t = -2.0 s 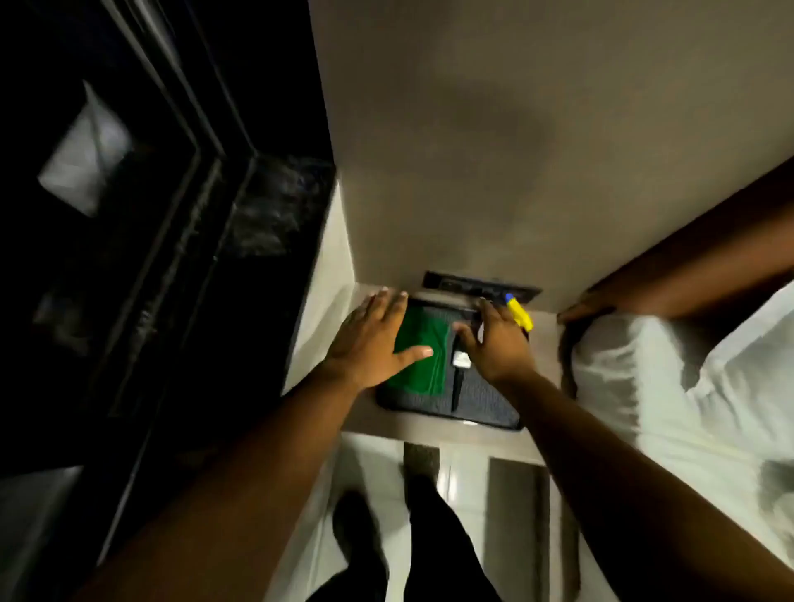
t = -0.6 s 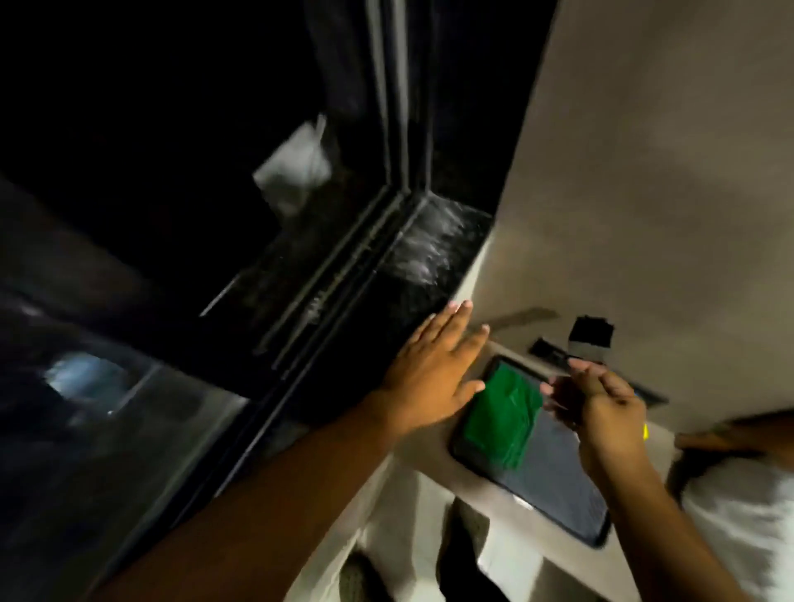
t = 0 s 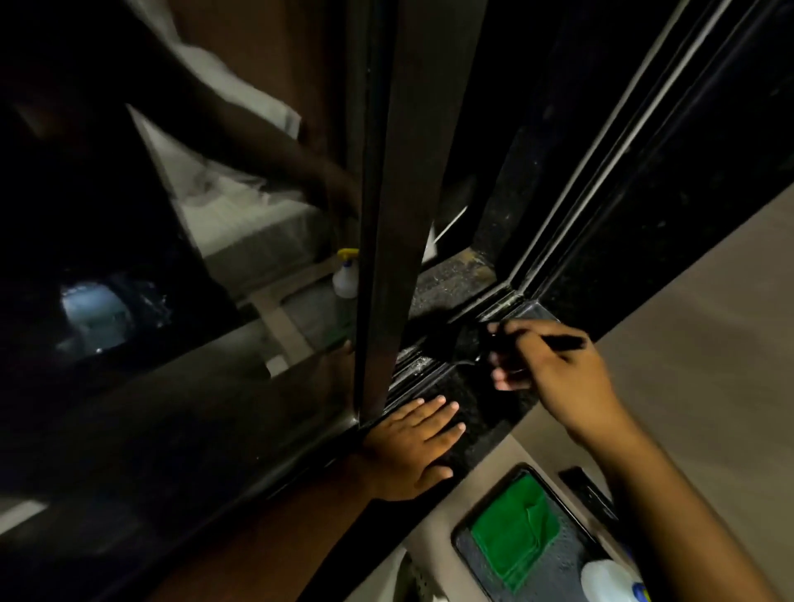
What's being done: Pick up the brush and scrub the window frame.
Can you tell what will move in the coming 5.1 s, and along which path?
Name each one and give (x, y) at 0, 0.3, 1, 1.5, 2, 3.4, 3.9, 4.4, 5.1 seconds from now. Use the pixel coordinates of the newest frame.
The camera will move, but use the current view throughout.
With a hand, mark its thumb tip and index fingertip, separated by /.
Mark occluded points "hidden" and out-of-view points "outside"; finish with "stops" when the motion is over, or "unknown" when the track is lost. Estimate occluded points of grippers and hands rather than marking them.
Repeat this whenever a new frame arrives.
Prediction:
black paintbrush with metal band: (491, 344) (472, 329) (481, 307) (435, 353) (458, 320) (473, 310) (479, 300) (546, 263) (485, 306)
right hand: (517, 330)/(491, 333) (478, 329)/(476, 340) (486, 307)/(476, 307) (430, 350)/(421, 357) (455, 304)/(470, 328) (466, 290)/(475, 316) (469, 277)/(488, 300) (547, 231)/(569, 261) (495, 274)/(500, 290)

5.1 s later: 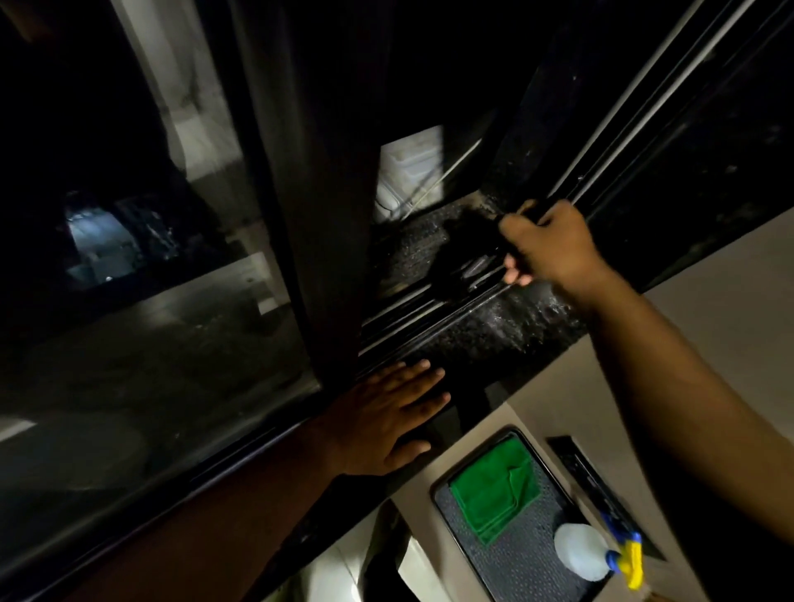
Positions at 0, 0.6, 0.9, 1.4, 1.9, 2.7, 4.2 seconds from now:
black paintbrush with metal band: (484, 262) (508, 248) (443, 267) (453, 280) (491, 238) (473, 265) (502, 246)
right hand: (503, 222)/(506, 242) (512, 227)/(515, 241) (450, 244)/(445, 257) (463, 263)/(463, 266) (498, 250)/(503, 248) (481, 261)/(477, 264) (503, 250)/(516, 259)

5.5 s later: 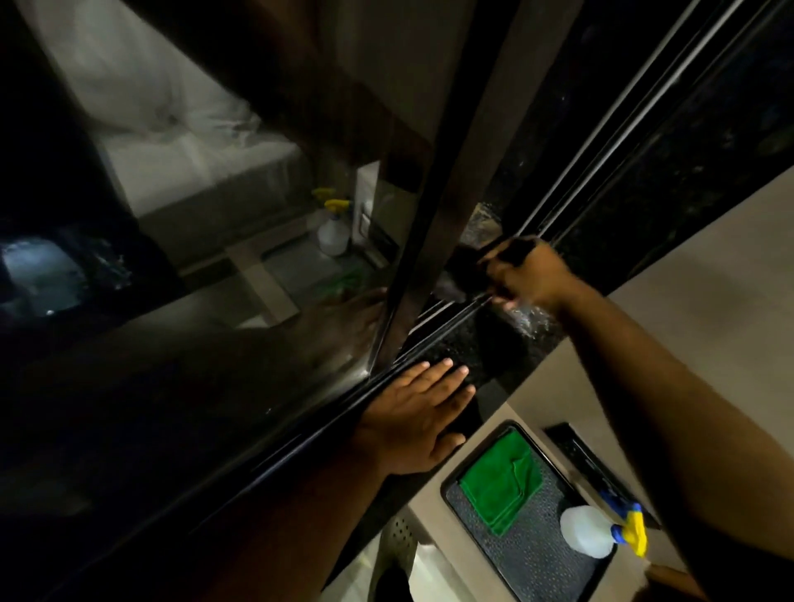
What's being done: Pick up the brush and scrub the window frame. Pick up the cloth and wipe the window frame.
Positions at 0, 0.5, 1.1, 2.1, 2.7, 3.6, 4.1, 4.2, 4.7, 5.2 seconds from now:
black paintbrush with metal band: (476, 274) (502, 251) (532, 251) (535, 241) (489, 275) (541, 329) (459, 386) (422, 406) (359, 452) (342, 452)
left hand: (460, 429)/(470, 379) (464, 430)/(473, 378) (463, 431)/(472, 380) (461, 430)/(469, 384) (461, 431)/(469, 384) (534, 293)/(551, 310) (452, 377)/(458, 378) (407, 399)/(408, 391) (329, 458)/(342, 435) (459, 459)/(465, 445)
right hand: (489, 273)/(490, 275) (524, 226)/(524, 240) (563, 219)/(553, 233) (552, 212)/(553, 226) (509, 229)/(505, 253) (532, 362)/(567, 314) (469, 401)/(459, 415) (432, 425)/(425, 442) (359, 471)/(365, 497) (506, 464)/(506, 490)

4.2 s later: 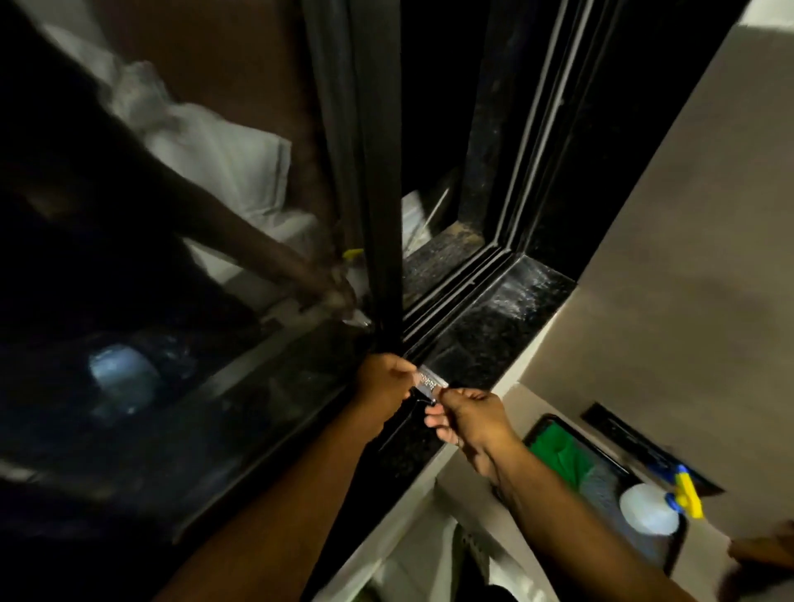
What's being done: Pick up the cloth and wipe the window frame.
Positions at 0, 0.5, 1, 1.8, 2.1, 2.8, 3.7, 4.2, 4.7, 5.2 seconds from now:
black paintbrush with metal band: (429, 384) (387, 432) (372, 431) stops
green cloth: (557, 457) (557, 457) (557, 457) (555, 465) (560, 450) (533, 282) (521, 293) (526, 294) (536, 294) (526, 300)
left hand: (412, 376)/(414, 372) (363, 434)/(371, 418) (465, 419)/(469, 408) (530, 466)/(522, 456) (553, 454)/(544, 445) (516, 299)/(499, 280) (499, 356)/(473, 328) (494, 364)/(468, 333) (492, 367)/(467, 336) (490, 369)/(467, 336)
right hand: (435, 392)/(431, 404) (387, 440)/(395, 459) (511, 423)/(513, 442) (557, 474)/(569, 483) (571, 459)/(580, 453) (566, 274)/(579, 242) (504, 279)/(529, 266) (509, 278)/(532, 267) (517, 282)/(524, 262) (510, 273)/(544, 272)

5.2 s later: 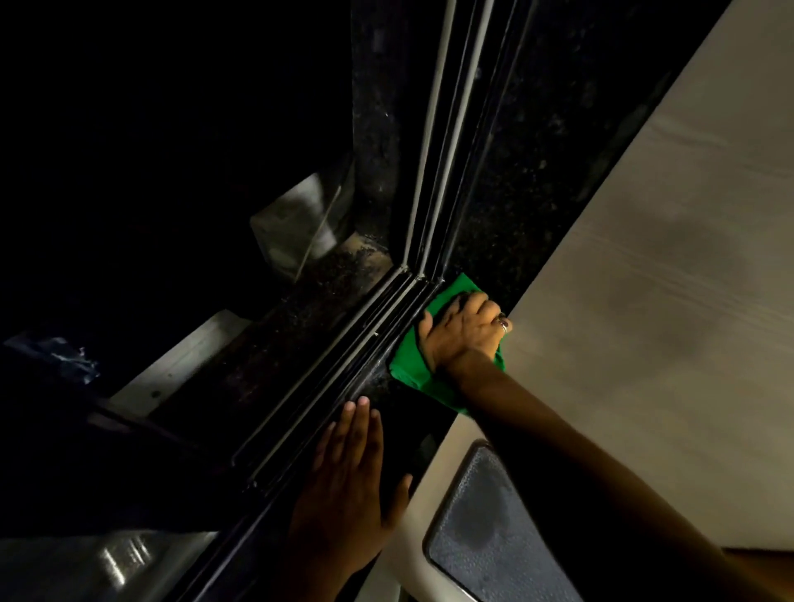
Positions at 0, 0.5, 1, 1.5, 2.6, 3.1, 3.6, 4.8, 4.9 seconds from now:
green cloth: (449, 346) (444, 348) (447, 356) (450, 346) (408, 418) (401, 444) (370, 491) stops
left hand: (403, 474)/(371, 417) (404, 470)/(372, 412) (404, 467)/(371, 412) (404, 468)/(371, 412) (433, 413)/(425, 373) (417, 449)/(417, 396) (401, 501)/(397, 436) (401, 500)/(395, 437) (402, 492)/(395, 431)
right hand: (426, 313)/(469, 304) (417, 315)/(454, 280) (412, 329)/(450, 297) (416, 328)/(444, 292) (448, 335)/(445, 300) (440, 344)/(444, 302) (438, 344)/(447, 301) (433, 352)/(451, 318) (433, 349)/(452, 316)

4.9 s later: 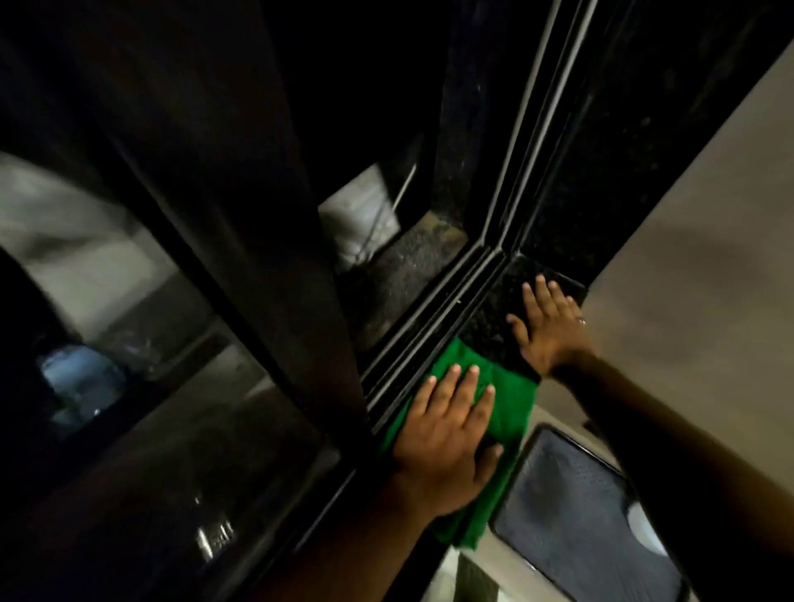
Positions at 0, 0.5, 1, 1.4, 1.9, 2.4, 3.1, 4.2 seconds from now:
green cloth: (460, 437) (455, 436) (454, 436) (456, 427) (459, 421) (455, 431) (502, 353) (527, 343)
left hand: (495, 441)/(483, 388) (488, 441)/(481, 384) (487, 441)/(479, 384) (490, 436)/(481, 382) (497, 427)/(485, 374) (492, 435)/(481, 382) (522, 352)/(512, 314) (498, 324)/(480, 289)
right hand: (513, 317)/(529, 286) (513, 315)/(529, 283) (513, 314)/(529, 283) (512, 314)/(530, 283) (513, 313)/(530, 282) (515, 312)/(527, 282) (535, 287)/(535, 273) (538, 330)/(546, 350)

